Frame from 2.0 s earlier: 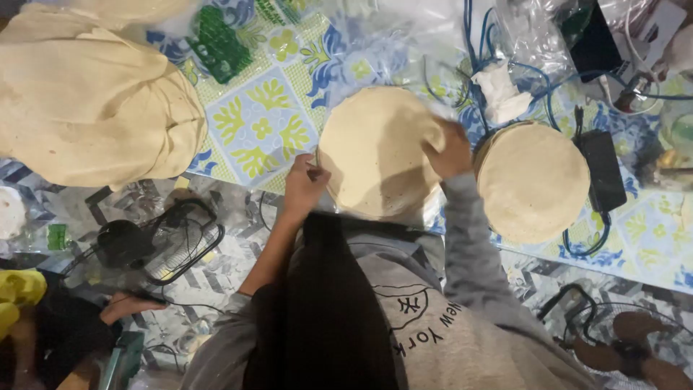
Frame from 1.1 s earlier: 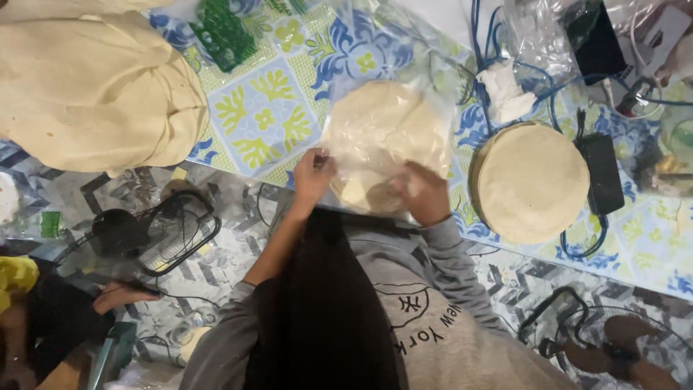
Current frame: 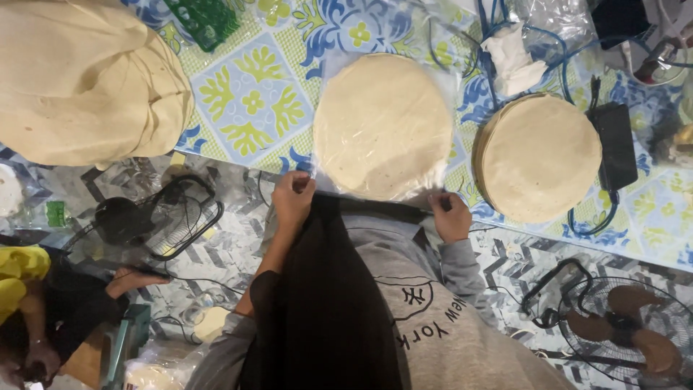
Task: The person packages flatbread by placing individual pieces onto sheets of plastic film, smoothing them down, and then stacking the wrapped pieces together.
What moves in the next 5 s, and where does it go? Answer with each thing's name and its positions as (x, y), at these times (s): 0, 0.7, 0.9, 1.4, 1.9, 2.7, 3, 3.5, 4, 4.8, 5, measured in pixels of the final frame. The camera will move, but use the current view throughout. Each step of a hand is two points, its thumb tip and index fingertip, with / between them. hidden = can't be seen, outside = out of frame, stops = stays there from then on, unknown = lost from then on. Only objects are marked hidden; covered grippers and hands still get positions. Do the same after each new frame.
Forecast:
round flatbread: (542, 158) (542, 158) (542, 158) (542, 158) (542, 158) (590, 160) (656, 214) (384, 131) (383, 129) (385, 110) (385, 110)
clear plastic sheet: (386, 128) (379, 122) (378, 127) (375, 128) (400, 129) (400, 129) (400, 129) hidden hidden hidden hidden
left hand: (312, 180)/(305, 175) (378, 197)/(388, 180) (380, 210)/(392, 203) (336, 114)/(321, 88) (303, 181)/(307, 176) (301, 144)/(298, 157) (300, 140)/(301, 151) (345, 146)/(326, 129) (327, 151)/(319, 147) (314, 134)/(312, 128) (314, 131)/(314, 129)
right hand: (431, 196)/(438, 199) (360, 112)/(357, 86) (379, 74)/(383, 48) (429, 103)/(439, 84) (491, 173)/(492, 167) (539, 154)/(551, 142) (549, 144)/(550, 132) (463, 138)/(444, 129) (442, 138)/(446, 130) outside (432, 1)/(434, 2)

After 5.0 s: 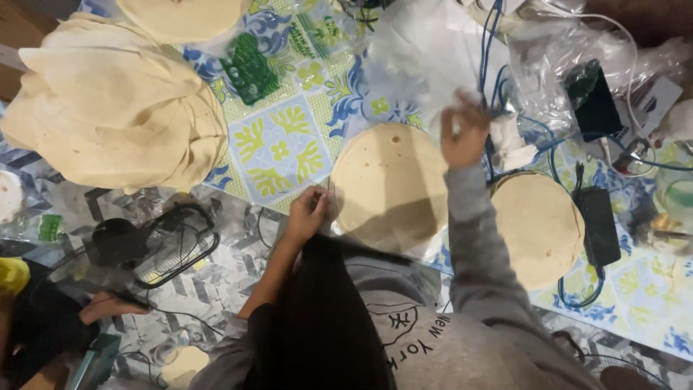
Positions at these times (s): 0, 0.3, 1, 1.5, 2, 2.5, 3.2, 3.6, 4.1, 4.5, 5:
clear plastic sheet: (424, 81) (385, 146) (358, 178) (377, 185) (398, 177) (395, 180) (398, 186) (394, 185) (406, 184) stops
clear plastic sheet: hidden hidden (483, 61) (488, 125) stops
left hand: (326, 196)/(326, 194) (363, 208)/(350, 210) (336, 221)/(324, 234) (320, 211)/(317, 207) (345, 186)/(339, 183) (335, 208)/(328, 205) (332, 218)/(327, 212) (329, 219)/(325, 215) (343, 212)/(341, 206) (347, 208)/(345, 200) (342, 205)/(339, 200)
right hand: (447, 112)/(448, 113) (376, 206)/(381, 199) (501, 64)/(514, 48) (394, 164)/(408, 153) (461, 171)/(462, 168) (419, 201)/(431, 179) (452, 212)/(463, 200) (448, 202)/(449, 199) (451, 210)/(452, 199) (438, 197)/(448, 183) (470, 228)/(464, 226)

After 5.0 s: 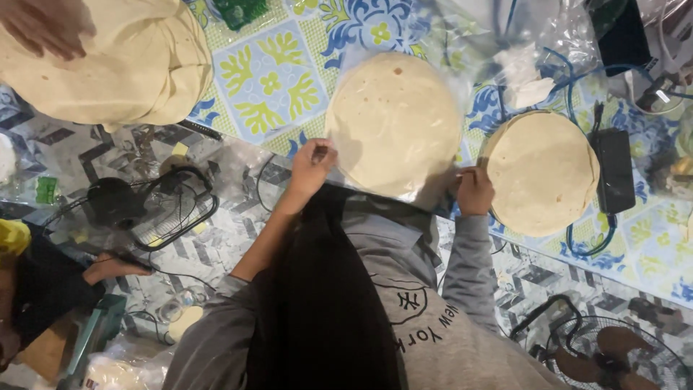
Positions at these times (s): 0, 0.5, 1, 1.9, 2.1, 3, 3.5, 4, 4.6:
clear plastic sheet: (396, 124) (400, 110) (398, 108) (392, 121) (393, 122) (395, 126) (395, 127) (395, 121) (392, 114)
left hand: (333, 151)/(330, 145) (364, 156)/(367, 143) (361, 119)/(356, 119) (314, 147)/(309, 137) (325, 157)/(318, 147) (322, 164)/(318, 158) (316, 172)/(314, 166) (361, 188)/(364, 174) (385, 197)/(382, 195)
right hand: (469, 172)/(462, 170) (383, 148)/(385, 141) (384, 147)/(384, 142) (435, 173)/(438, 171) (433, 188)/(441, 187) (444, 199)/(445, 199) (436, 209)/(438, 209) (435, 166)/(439, 158) (414, 77)/(426, 55)

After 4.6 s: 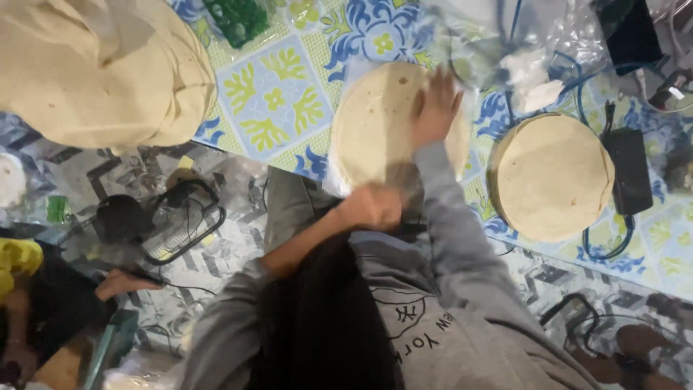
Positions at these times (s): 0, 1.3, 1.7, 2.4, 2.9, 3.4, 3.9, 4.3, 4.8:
round flatbread: (554, 177) (563, 177) (617, 222) (451, 240) (414, 117) (414, 123) (409, 128) stops
clear plastic sheet: (397, 130) (415, 137) (415, 137) (415, 137) hidden hidden hidden hidden hidden
clear plastic sheet: (496, 40) (496, 40) (496, 40) (496, 40) (496, 40) (496, 40) (490, 31) (439, 65) (414, 126)
left hand: (394, 213)/(391, 211) (341, 124)/(338, 107) (340, 122)/(339, 108) (382, 223)/(390, 210) (351, 140)/(347, 132) (349, 154)/(344, 149) (335, 182)/(340, 165) (323, 167)/(323, 149) (356, 148)/(349, 140)
right hand: (418, 92)/(430, 70) (568, 190)/(563, 189) (670, 262)/(657, 249) (543, 233)/(541, 227) (465, 148)/(474, 138) (471, 153)/(472, 147) (472, 80)/(477, 60) (434, 114)/(436, 109) (466, 161)/(481, 154)

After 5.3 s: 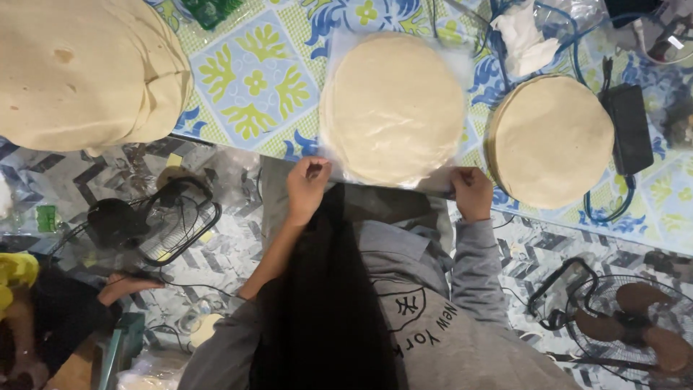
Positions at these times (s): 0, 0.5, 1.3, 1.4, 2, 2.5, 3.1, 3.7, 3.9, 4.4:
round flatbread: (554, 142) (554, 142) (554, 142) (554, 142) (554, 142) (554, 142) (554, 142) (554, 142) (569, 149) (605, 193)
left hand: (328, 165)/(325, 163) (325, 180)/(314, 171) (376, 229)/(376, 228) (386, 198)/(383, 193) (347, 72)/(328, 39) (295, 154)/(303, 155) (308, 140)/(313, 140) (312, 143)/(316, 144) stops
right hand: (454, 172)/(455, 172) (448, 192)/(451, 189) (406, 68)/(409, 41) (419, 65)/(431, 41) (421, 69)/(435, 45) (458, 162)/(463, 154) (511, 155)/(513, 145) (511, 169)/(526, 148) (508, 178)/(517, 162) (634, 242)/(628, 228)

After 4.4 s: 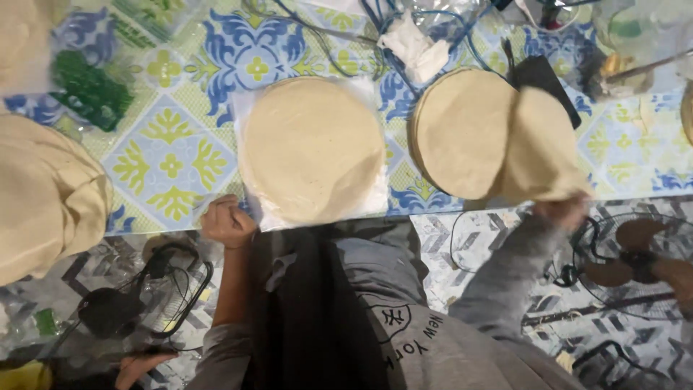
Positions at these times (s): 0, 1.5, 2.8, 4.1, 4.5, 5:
round flatbread: (544, 149) (305, 121) (305, 107) stops
clear plastic sheet: hidden hidden outside (315, 143) (295, 154) (305, 167)
clear plastic sheet: hidden hidden hidden (403, 32) (299, 2) outside
left hand: (228, 204)/(234, 204) (250, 162)/(239, 156) (210, 147)/(204, 146) (268, 175)/(264, 174) (248, 175)/(258, 175) (242, 155)/(257, 151)
right hand: (585, 190)/(577, 176) (362, 117)/(372, 102) outside outside (340, 31)/outside (341, 131)/(336, 118)

